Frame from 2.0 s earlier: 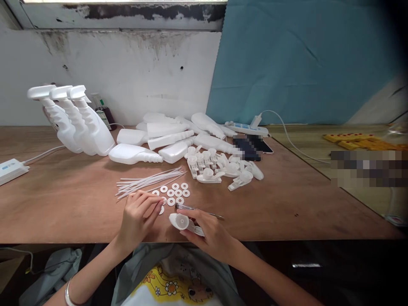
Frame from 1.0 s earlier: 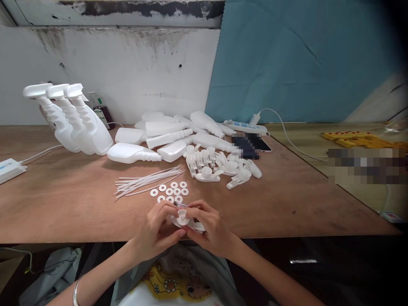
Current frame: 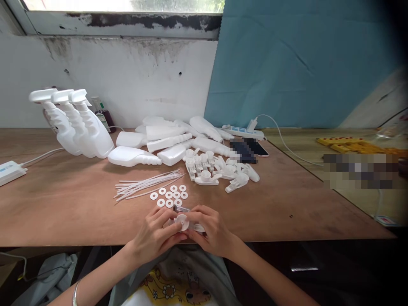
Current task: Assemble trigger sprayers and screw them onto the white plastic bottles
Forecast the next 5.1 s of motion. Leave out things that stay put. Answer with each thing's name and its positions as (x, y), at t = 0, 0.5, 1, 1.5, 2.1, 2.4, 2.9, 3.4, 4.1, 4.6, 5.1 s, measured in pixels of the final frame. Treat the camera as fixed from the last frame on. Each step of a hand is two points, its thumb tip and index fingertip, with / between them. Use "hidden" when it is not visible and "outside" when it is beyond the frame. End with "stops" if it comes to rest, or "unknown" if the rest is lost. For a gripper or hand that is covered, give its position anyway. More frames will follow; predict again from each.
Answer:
thin white dip tube: hidden hidden hidden (146, 183) (149, 181) (101, 166) (135, 173) (135, 174) (131, 191) (137, 183) (144, 203)
left hand: (183, 232)/(184, 226) (183, 233)/(185, 228) (183, 233)/(185, 224) (148, 197)/(153, 192) (142, 194)/(142, 194) (171, 204)/(171, 205) (174, 208)/(178, 206) (173, 209)/(178, 208) (181, 216)/(182, 213) (183, 214)/(182, 214) (183, 215)/(185, 218)

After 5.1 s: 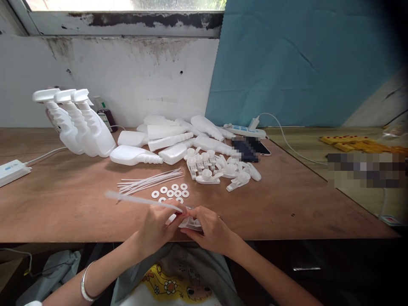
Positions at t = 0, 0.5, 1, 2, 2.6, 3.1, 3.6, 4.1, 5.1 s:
white trigger sprayer head: (187, 222) (194, 214) (228, 195) (223, 198) (217, 211) (227, 231) (229, 229) (231, 231) (231, 212)
thin white dip tube: (145, 201) (122, 187) (180, 168) (185, 178) hidden hidden hidden hidden hidden
white plastic bottle: (134, 155) (134, 155) (134, 155) (143, 165) (157, 182) (162, 197) (141, 192) (146, 192) (151, 196)
left hand: (185, 213)/(186, 216) (182, 201)/(173, 202) (153, 172)/(154, 163) (142, 172)/(139, 158) (159, 196)/(156, 175) (147, 199)/(141, 174) (118, 196)/(101, 186) (111, 197)/(103, 191) (102, 195)/(106, 188)
right hand: (184, 229)/(185, 219) (197, 216)/(201, 196) (215, 193)/(220, 188) (209, 199)/(215, 188) (201, 211)/(203, 199) (204, 223)/(210, 214) (201, 227)/(207, 215) (206, 223)/(211, 217) (206, 213)/(212, 207)

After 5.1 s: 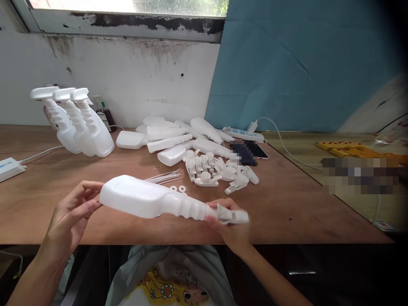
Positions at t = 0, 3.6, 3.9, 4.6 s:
white trigger sprayer head: (229, 216) (1, 100) (2, 98) (4, 99)
white plastic bottle: (150, 199) (40, 145) stops
left hand: (99, 196)/(103, 189) (54, 152)/(37, 156) (55, 153)/(27, 149) (120, 152)/(120, 149)
right hand: (204, 217)/(210, 210) (183, 235)/(179, 241) (183, 235)/(179, 240) (182, 239)/(178, 243)

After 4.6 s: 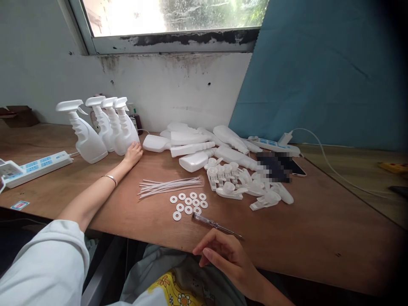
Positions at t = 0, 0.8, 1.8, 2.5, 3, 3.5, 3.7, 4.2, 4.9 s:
white trigger sprayer head: (229, 191) (229, 191) (231, 196) (233, 199) (205, 233) (202, 231) (198, 230) stops
white ring washer: (177, 216) (177, 216) hidden (198, 226) (197, 226) (198, 222) (196, 227) (195, 224) (196, 228)
left hand: (145, 154)/(145, 150) (142, 154)/(143, 149) (165, 250)/(183, 243) (195, 226)/(195, 223) (198, 225)/(199, 225) (197, 236)/(195, 228) (197, 238)/(195, 232) (195, 233)/(198, 227) (193, 233)/(197, 234)
right hand: (205, 248)/(200, 252) (209, 248)/(203, 250) (235, 204)/(230, 200) (232, 208)/(232, 202) (203, 236)/(201, 220) (204, 236)/(199, 229) (204, 237)/(195, 228) (198, 236)/(193, 224) (200, 234)/(194, 231)

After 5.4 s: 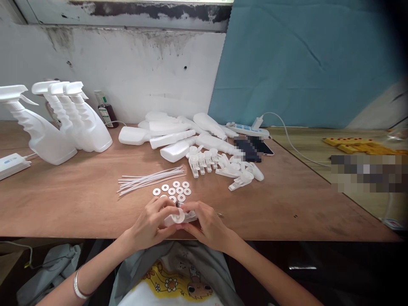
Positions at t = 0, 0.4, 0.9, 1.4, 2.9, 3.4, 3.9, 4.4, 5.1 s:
white trigger sprayer head: (180, 218) (177, 219) (178, 219) (178, 219) (178, 219) (180, 221) (177, 221) (178, 222) (222, 194)
thin white dip tube: hidden hidden hidden (150, 180) (146, 165) (127, 208) (100, 214) (137, 255) (218, 130)
left hand: (178, 224)/(180, 216) (160, 203)/(164, 196) (141, 190)/(141, 192) (144, 190)/(142, 193) (167, 203)/(173, 195) (175, 213)/(180, 210) (174, 212)/(178, 215) (179, 212)/(183, 205) (158, 148)/(156, 139)
right hand: (182, 223)/(181, 214) (180, 226)/(182, 212) (181, 226)/(181, 213) (180, 225)/(181, 213) (180, 226)/(180, 213) (180, 226)/(179, 213) (182, 223)/(181, 217) (182, 223)/(180, 217) (230, 195)/(238, 179)

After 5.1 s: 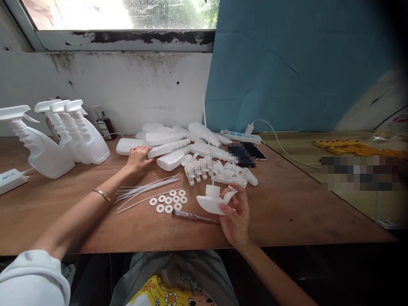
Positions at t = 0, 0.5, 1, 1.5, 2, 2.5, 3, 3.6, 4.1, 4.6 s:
white trigger sprayer head: (215, 201) (220, 208) (214, 209) (210, 208) (209, 213) (214, 217) (211, 213) (214, 213) (217, 212) (218, 208)
thin white dip tube: (208, 140) (177, 165) (170, 172) (168, 187) hidden hidden hidden hidden hidden hidden
white plastic bottle: (166, 149) (98, 158) (86, 168) (99, 179) (142, 201) (143, 205) (133, 209) (146, 189) (129, 218) (140, 220)
left hand: (155, 158)/(153, 149) (62, 151)/(68, 147) (46, 162)/(52, 168) (66, 161)/(77, 161) (115, 178)/(123, 175) (111, 183)/(119, 178) (108, 214)/(100, 188) (120, 217)/(108, 176) (97, 219)/(102, 203) (104, 215)/(100, 191)
right hand: (222, 202)/(229, 185) (224, 204)/(238, 176) (217, 203)/(225, 176) (211, 207)/(218, 178) (204, 223)/(205, 204) (200, 227)/(202, 209) (202, 208)/(200, 217) (201, 211)/(198, 207) (201, 223)/(198, 212) (215, 195)/(198, 202)

